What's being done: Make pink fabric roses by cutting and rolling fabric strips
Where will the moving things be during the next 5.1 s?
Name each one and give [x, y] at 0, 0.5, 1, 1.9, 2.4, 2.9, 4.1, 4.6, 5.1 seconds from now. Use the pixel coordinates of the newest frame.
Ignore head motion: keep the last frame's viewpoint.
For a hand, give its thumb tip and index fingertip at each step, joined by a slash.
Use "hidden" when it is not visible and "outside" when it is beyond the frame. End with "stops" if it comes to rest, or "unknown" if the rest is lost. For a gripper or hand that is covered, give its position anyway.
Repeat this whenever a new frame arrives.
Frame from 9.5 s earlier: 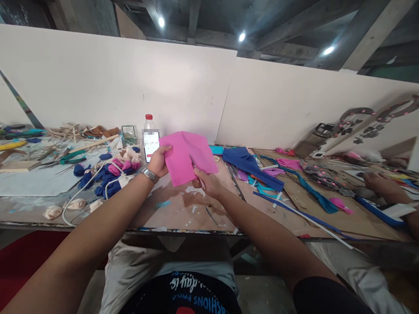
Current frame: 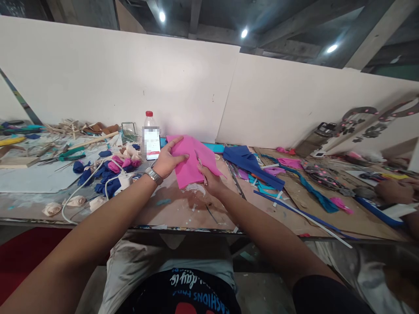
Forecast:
pink fabric sheet: [192, 160] [192, 159] [190, 160] [192, 176] [193, 177] [188, 180] [186, 134] [190, 187] [197, 186]
pink thread snips: [202, 170] [202, 168] [202, 166] [222, 156] [210, 155] [210, 157] [222, 158] [221, 154] [221, 154]
left hand: [190, 156]/[184, 137] [189, 154]/[181, 134] [180, 145]/[176, 136] [184, 153]/[179, 147] [187, 153]/[186, 150] [188, 153]/[187, 146] [187, 157]/[186, 156] [193, 158]/[193, 149] [190, 159]/[190, 146]

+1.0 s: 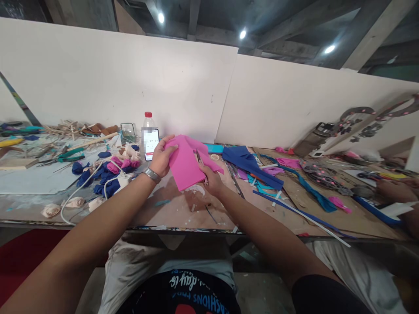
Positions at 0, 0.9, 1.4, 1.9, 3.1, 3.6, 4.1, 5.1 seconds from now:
pink fabric sheet: [189, 160] [191, 176] [192, 177] [187, 181] [185, 134] [189, 188] [196, 187] [191, 179]
pink thread snips: [201, 166] [220, 157] [209, 156] [209, 157] [221, 158] [220, 154] [219, 154] [225, 142]
left hand: [179, 145]/[174, 137] [183, 153]/[178, 148] [186, 153]/[185, 151] [187, 154]/[186, 147] [186, 157]/[184, 156] [191, 159]/[192, 150] [189, 159]/[189, 146] [185, 160]/[190, 137]
right hand: [199, 163]/[198, 170] [216, 149]/[218, 156] [199, 157]/[199, 160] [197, 160]/[200, 160] [207, 157]/[216, 163] [214, 155]/[213, 159] [210, 155]/[211, 154] [217, 151]/[212, 137]

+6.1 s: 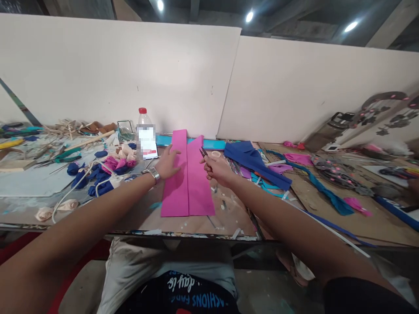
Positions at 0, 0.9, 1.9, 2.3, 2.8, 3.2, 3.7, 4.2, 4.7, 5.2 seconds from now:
pink fabric sheet: [187, 176] [188, 168] [189, 167] [187, 169] [183, 163] [183, 159] [189, 158] stops
pink thread snips: [205, 157] [199, 194] [196, 225] [194, 220] [186, 213] [188, 208] [199, 210] [197, 213] [196, 212] [200, 214]
left hand: [181, 167]/[180, 155] [181, 204]/[186, 194] [184, 196]/[190, 190] [188, 202]/[190, 198] [176, 208]/[186, 199] [176, 222]/[186, 200] [189, 204]/[190, 188] [196, 197]/[193, 190] [196, 217]/[192, 190] [197, 219]/[192, 189]
right hand: [204, 155]/[201, 162] [197, 184]/[194, 190] [195, 212]/[189, 219] [193, 208]/[187, 215] [185, 201]/[180, 208] [188, 198]/[185, 206] [197, 199]/[192, 207] [195, 201]/[191, 210] [194, 199]/[189, 208] [196, 202]/[193, 211]

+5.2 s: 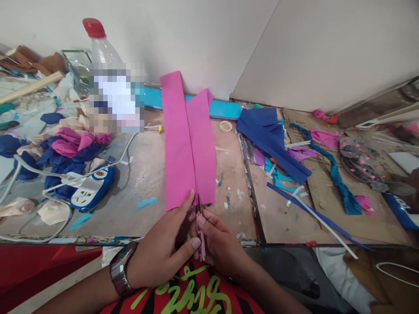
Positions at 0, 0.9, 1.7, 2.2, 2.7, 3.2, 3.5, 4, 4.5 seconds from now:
pink thread snips: [201, 231] [202, 230] [203, 231] [205, 232] [218, 239] [210, 248] [218, 234] [209, 241] [200, 256]
left hand: [196, 238]/[192, 192] [198, 240]/[197, 197] [196, 242]/[197, 200] [182, 228]/[191, 203] [186, 209]/[193, 201] [191, 213]/[192, 202] [181, 214]/[186, 204] [180, 211]/[187, 201] [190, 209]/[197, 196]
right hand: [197, 216]/[191, 220] [197, 215]/[196, 224] [195, 215]/[196, 223] [198, 215]/[196, 221] [216, 223]/[205, 224] [210, 228]/[199, 227] [219, 219]/[208, 218] [210, 226]/[197, 220] [196, 238]/[183, 236]

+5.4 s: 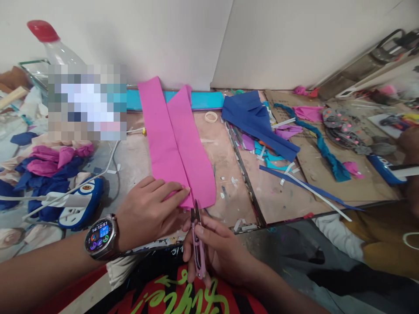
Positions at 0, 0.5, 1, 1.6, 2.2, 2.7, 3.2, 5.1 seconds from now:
pink thread snips: [198, 242] [196, 239] [195, 237] [194, 237] [193, 236] [192, 236] [194, 232] [201, 256]
left hand: [182, 206]/[188, 193] [184, 213]/[189, 202] [184, 213]/[187, 200] [182, 218]/[185, 210] [181, 221]/[185, 214] [181, 222]/[184, 216] [179, 219]/[184, 209] unknown
right hand: [195, 226]/[182, 226] [191, 222]/[185, 228] [190, 219]/[185, 229] [189, 218]/[186, 233] [186, 214]/[184, 249] [184, 213]/[183, 248] [187, 211]/[187, 245] [195, 239]/[180, 251]

